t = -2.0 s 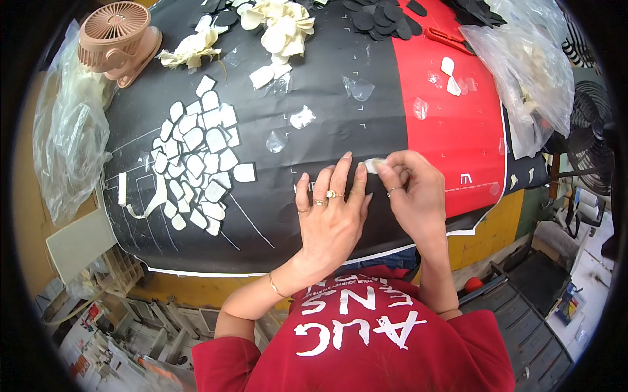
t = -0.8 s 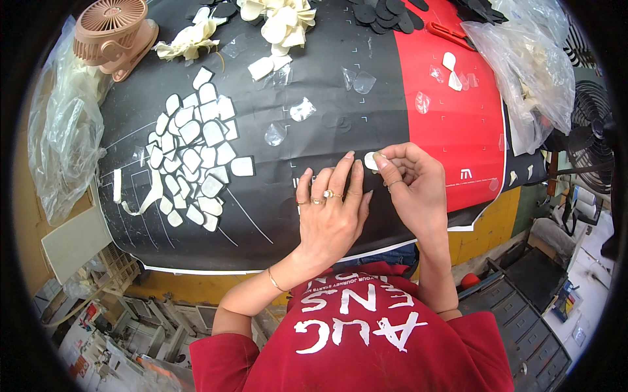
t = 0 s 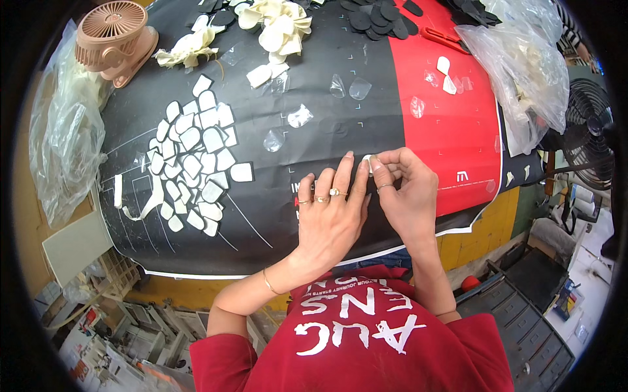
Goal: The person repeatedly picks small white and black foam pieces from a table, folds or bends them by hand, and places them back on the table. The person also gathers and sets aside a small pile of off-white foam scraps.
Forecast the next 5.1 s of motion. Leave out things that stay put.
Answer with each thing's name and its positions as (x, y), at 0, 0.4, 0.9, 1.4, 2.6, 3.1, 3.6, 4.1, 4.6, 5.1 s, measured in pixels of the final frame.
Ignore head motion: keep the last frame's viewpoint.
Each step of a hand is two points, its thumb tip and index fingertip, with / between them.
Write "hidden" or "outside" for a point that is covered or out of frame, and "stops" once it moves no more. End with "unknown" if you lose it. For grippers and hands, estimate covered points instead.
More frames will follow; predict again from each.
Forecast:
white rounded foam piece: (369, 163) (371, 163) (370, 162) (349, 153) hidden hidden hidden hidden hidden hidden
bunch of black foam pieces: (376, 20) (376, 20) (376, 20) (376, 20) (353, 15) (380, 16) (365, 16) (367, 17) (406, 11) (407, 101)
left hand: (357, 198)/(362, 164) (357, 198)/(362, 166) (355, 197)/(360, 165) (342, 188)/(330, 156) (318, 187)/(306, 168) (318, 188)/(306, 168) (315, 188)/(304, 168) (320, 189)/(308, 167) stops
right hand: (375, 160)/(378, 162) (377, 162)/(386, 167) (381, 157)/(395, 155) (400, 140)/(413, 140) (371, 27)/(368, 18) (402, 3)/outside (357, 34)/(369, 14) (362, 32)/(366, 17) outside (412, 99)/(412, 88)

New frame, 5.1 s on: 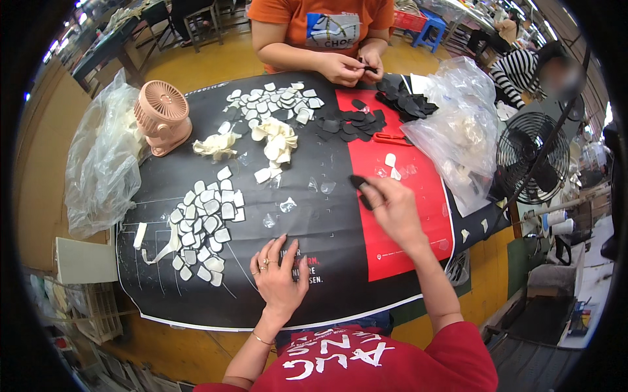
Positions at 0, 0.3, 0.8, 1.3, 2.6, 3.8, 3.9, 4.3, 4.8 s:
bunch of black foam pieces: (361, 190) (341, 216) stops
white rounded foam piece: hidden hidden hidden hidden (343, 263) (399, 199) stops
white rounded foam piece: (262, 175) (262, 175) (262, 175) hidden (340, 262) (342, 247) stops
left hand: (303, 260)/(295, 243) (302, 262)/(295, 245) (277, 215)/(270, 200) (260, 181)/(256, 176) (329, 270)/(335, 264) (330, 262)/(333, 251) stops
right hand: (364, 188)/(366, 181) (376, 182)/(384, 174) (366, 175)/(371, 162) (368, 208)/(370, 195) (341, 262)/(336, 249) (345, 265)/(346, 258) stops

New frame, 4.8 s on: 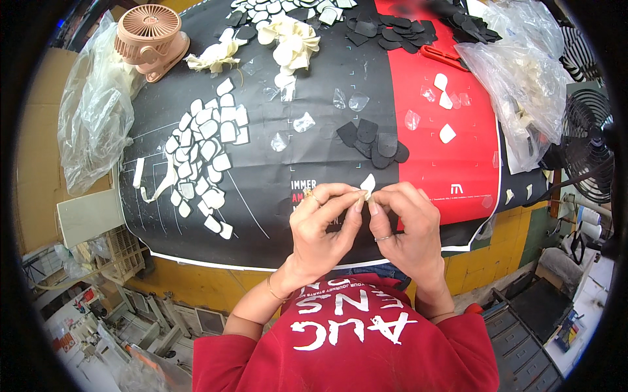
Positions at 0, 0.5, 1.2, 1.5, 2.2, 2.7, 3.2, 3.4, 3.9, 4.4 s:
white rounded foam piece: (446, 133) (446, 133) (446, 133) (446, 133) (446, 133) (446, 133) (446, 133) (446, 133) (430, 181) (413, 188)
white rounded foam piece: (369, 188) (442, 165) stops
white rounded foam piece: hidden hidden (389, 187) (425, 171) (430, 151) stops
white rounded foam piece: hidden hidden hidden hidden (393, 188) (391, 186) (449, 173) (452, 170) (460, 161) (460, 161)
white rounded foam piece: (368, 184) (358, 184) (390, 186) (377, 183) (395, 187) (392, 185) (401, 173) (419, 169) stops
white rounded foam piece: hidden hidden hidden hidden hidden hidden hidden hidden (425, 181) (410, 188)
left hand: (357, 201)/(359, 190) (346, 194)/(348, 188) (378, 204)/(384, 194) (363, 192)/(366, 184) (379, 205)/(385, 193) (381, 203)/(387, 193) (390, 189)/(394, 183) (398, 190)/(399, 183) (404, 197)/(409, 182) (401, 203)/(405, 191)
right hand: (371, 206)/(375, 201) (436, 177)/(443, 181) (394, 208)/(397, 200) (428, 186)/(433, 185) (393, 208)/(395, 201) (394, 207)/(398, 201) (452, 163)/(459, 169) (450, 139)/(462, 134) (434, 175)/(435, 174) (415, 185)/(416, 184)

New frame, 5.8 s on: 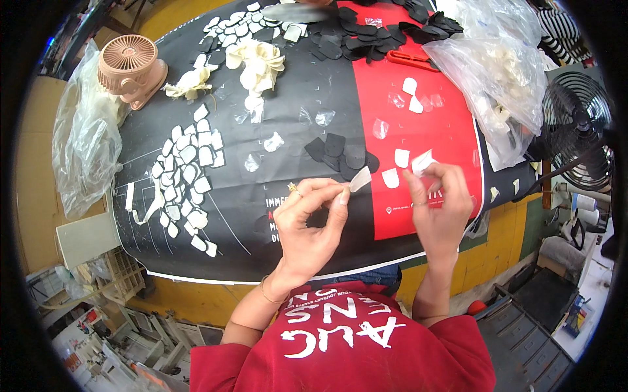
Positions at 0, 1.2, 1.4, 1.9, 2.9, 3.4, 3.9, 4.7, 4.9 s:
white rounded foam piece: (360, 179) (382, 179) (382, 180) (382, 193) (376, 208) (377, 207) (376, 208) (358, 202) (360, 209)
white rounded foam piece: (423, 162) (420, 147) stops
white rounded foam piece: hidden hidden hidden hidden (375, 209) (376, 208) (375, 209) (450, 165) (450, 165)
left hand: (344, 194)/(344, 186) (378, 147)/(374, 132) (379, 191)/(379, 172) (365, 203)/(377, 184) (360, 227)/(375, 207) (369, 229)/(373, 205) (364, 218)/(369, 206) (340, 204)/(343, 194) (344, 208)/(348, 198)
right hand: (408, 178)/(423, 175) (433, 167)/(432, 165) (424, 160)/(430, 163) (386, 213)/(383, 207) (384, 222)/(379, 215) (382, 221)/(384, 213) (376, 221)/(381, 215) (399, 196)/(405, 190) (368, 213)/(368, 202)

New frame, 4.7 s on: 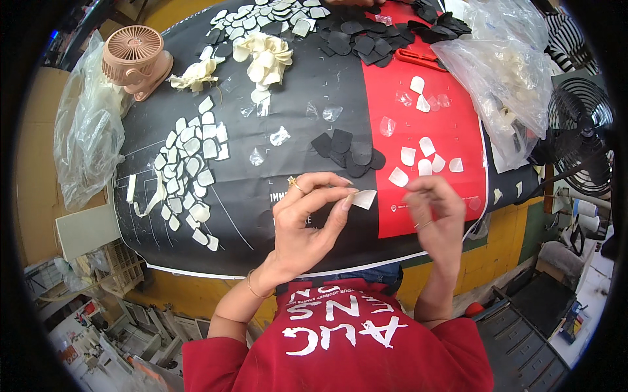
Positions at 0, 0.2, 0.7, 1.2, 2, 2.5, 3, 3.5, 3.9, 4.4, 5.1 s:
white rounded foam piece: (364, 199) (366, 206) (334, 216) (342, 205) (340, 202) (335, 203) (333, 201) (333, 201) (332, 200) (331, 199) (223, 179)
black rounded foam piece: (322, 144) (322, 144) (311, 156) (329, 206) (331, 207) (330, 210) (330, 207) (330, 205) (332, 202) (331, 200) (223, 180)
left hand: (346, 200)/(349, 190) (349, 204)/(353, 194) (298, 187)/(306, 169) (324, 221)/(325, 203) (323, 226)/(319, 210) (320, 225)/(318, 210) unknown
right hand: (404, 194)/(410, 188) (374, 210)/(373, 199) (346, 212)/(347, 208) (350, 203)/(349, 196) (346, 199)/(347, 195) (340, 201)/(342, 198) (336, 200)/(341, 198) (335, 199)/(340, 196) (340, 193)/(349, 193) (340, 188)/(361, 181) (369, 159)/(382, 142)

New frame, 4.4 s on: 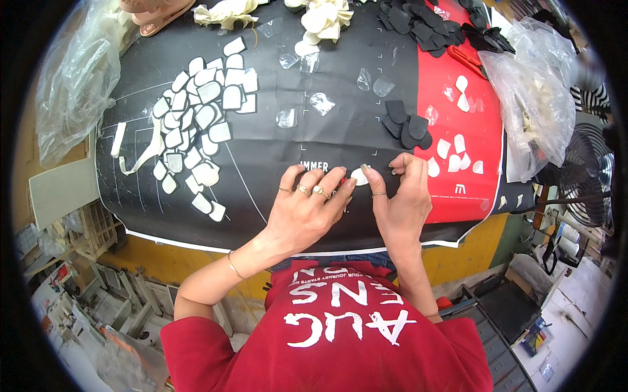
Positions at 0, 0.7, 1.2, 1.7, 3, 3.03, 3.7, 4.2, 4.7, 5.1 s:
bunch of black foam pieces: (406, 125) (409, 128) (384, 166) (376, 165) (351, 151) (349, 149) (348, 148) (350, 148) (346, 142) (333, 125)
white rounded foam piece: (360, 176) (241, 136) stops
black rounded foam piece: (360, 178) (241, 138) stops
black rounded foam piece: hidden hidden hidden hidden (363, 170) (364, 172) (385, 187) (392, 182) (358, 154) (381, 165)
left hand: (340, 201)/(348, 182) (260, 164)/(247, 145) (372, 165)/(373, 151) (351, 158)/(358, 150) (332, 152)/(333, 141) (330, 150)/(331, 139) (333, 150)/(335, 142) (334, 151)/(336, 142) (335, 147)/(336, 139) (359, 174)/(352, 158)
right hand: (370, 167)/(392, 163) (405, 143)/(420, 129) (378, 184)/(386, 168) (396, 161)/(395, 141) (357, 185)/(366, 161) (361, 183)/(369, 163) (385, 200)/(392, 173) (403, 180)/(404, 161) (363, 167)/(367, 154) (381, 176)/(393, 172)

